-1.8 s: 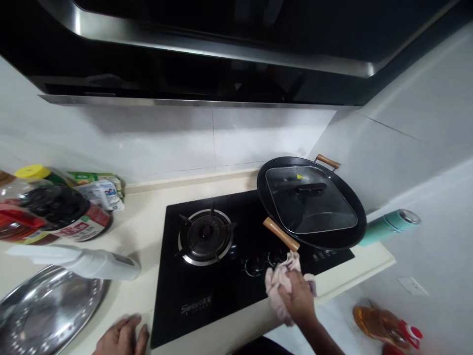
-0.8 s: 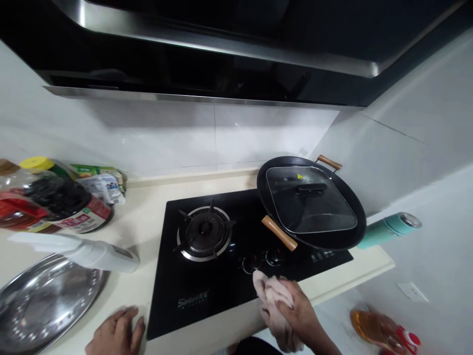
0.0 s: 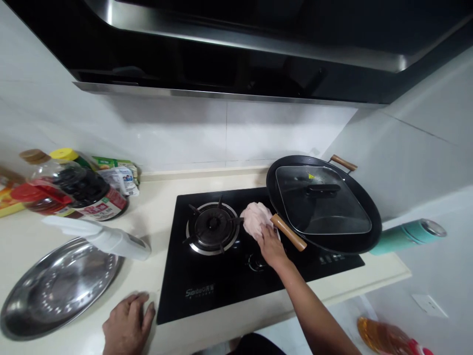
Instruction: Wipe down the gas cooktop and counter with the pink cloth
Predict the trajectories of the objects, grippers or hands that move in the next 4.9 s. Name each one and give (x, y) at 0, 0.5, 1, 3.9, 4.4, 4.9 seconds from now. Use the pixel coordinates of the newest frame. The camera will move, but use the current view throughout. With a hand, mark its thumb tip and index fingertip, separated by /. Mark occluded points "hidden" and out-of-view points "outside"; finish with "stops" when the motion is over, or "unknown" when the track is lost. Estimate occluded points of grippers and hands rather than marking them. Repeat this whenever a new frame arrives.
pink cloth: (257, 221) (269, 243) (256, 221) (177, 219) (171, 227) (166, 235)
white spray bottle: (109, 240) (109, 240) (109, 240) (109, 240) (109, 259) outside
left hand: (149, 302)/(148, 299) (149, 304)/(148, 299) (149, 305)/(148, 300) (147, 306)/(131, 299) (148, 264)/(128, 253) (72, 302)/(49, 300)
right hand: (259, 236)/(261, 227) (275, 264)/(270, 262) (248, 234)/(249, 233) (157, 238)/(157, 227) unknown

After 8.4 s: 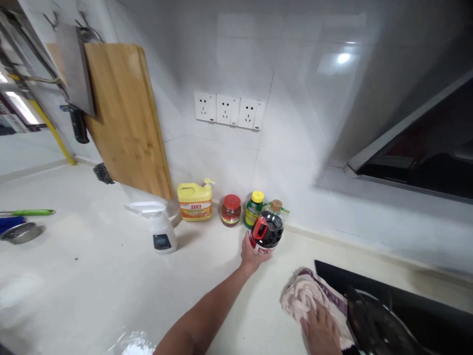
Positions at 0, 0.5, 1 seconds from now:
dark soy sauce bottle with red handle: (267, 231) (254, 227) (239, 223)

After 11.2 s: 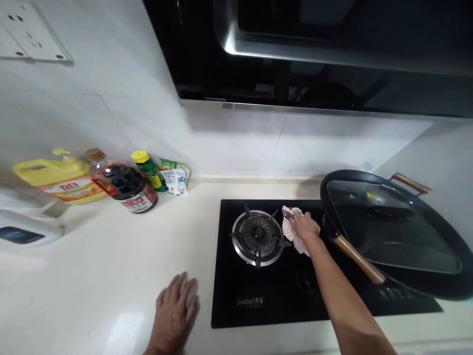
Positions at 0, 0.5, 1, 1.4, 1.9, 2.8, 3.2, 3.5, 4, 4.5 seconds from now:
pink cloth: (297, 229) (296, 268) (256, 310) outside (216, 315) (206, 256) (202, 290) (186, 319) (173, 284) (174, 342)
left hand: (191, 298)/(193, 281) (196, 300)/(197, 283) (195, 300)/(197, 285) (187, 331)/(187, 306) (170, 297)/(167, 280) (230, 265)/(229, 247) (230, 301)/(226, 284) outside/(208, 333) (199, 290)/(197, 269) outside/(192, 352)
right hand: (290, 218)/(292, 214) (296, 253)/(300, 255) (245, 298)/(247, 296) (198, 326)/(202, 316) (285, 303)/(284, 291) (281, 305)/(285, 291) (283, 309)/(287, 294) (283, 310)/(288, 294) (285, 312)/(290, 296) (287, 313)/(291, 297)

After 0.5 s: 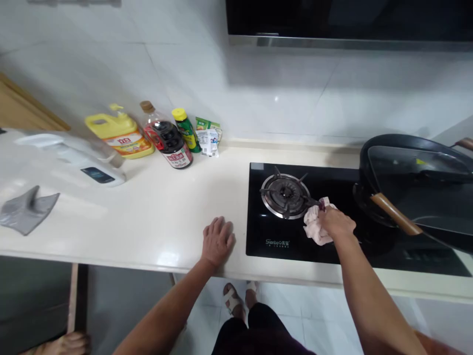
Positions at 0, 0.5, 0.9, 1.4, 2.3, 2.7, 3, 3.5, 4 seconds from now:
pink cloth: (319, 222) (281, 246) (238, 271) (249, 243) (237, 204) (235, 227) (224, 244) (212, 220) (216, 257)
left hand: (231, 234)/(230, 223) (230, 233)/(231, 224) (230, 247)/(225, 235) (213, 226)/(209, 215) (259, 212)/(257, 199) (259, 237)/(255, 226) (240, 269)/(241, 255) (233, 227)/(230, 212) (234, 280)/(229, 265)
right hand: (320, 209)/(323, 212) (272, 236)/(272, 236) (242, 241)/(241, 240) (309, 242)/(307, 235) (302, 246)/(306, 238) (304, 249)/(308, 240) (303, 250)/(308, 240) (305, 251)/(310, 242) (306, 252)/(311, 243)

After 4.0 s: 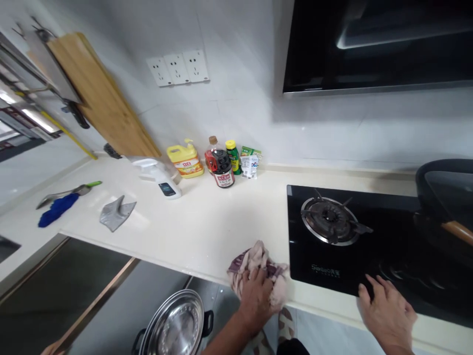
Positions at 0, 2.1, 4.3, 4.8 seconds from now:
pink cloth: (257, 274) (195, 254) (264, 195) (279, 177)
left hand: (279, 303)/(272, 286) (207, 253)/(201, 251) (264, 195)/(260, 190) (285, 173)/(281, 170)

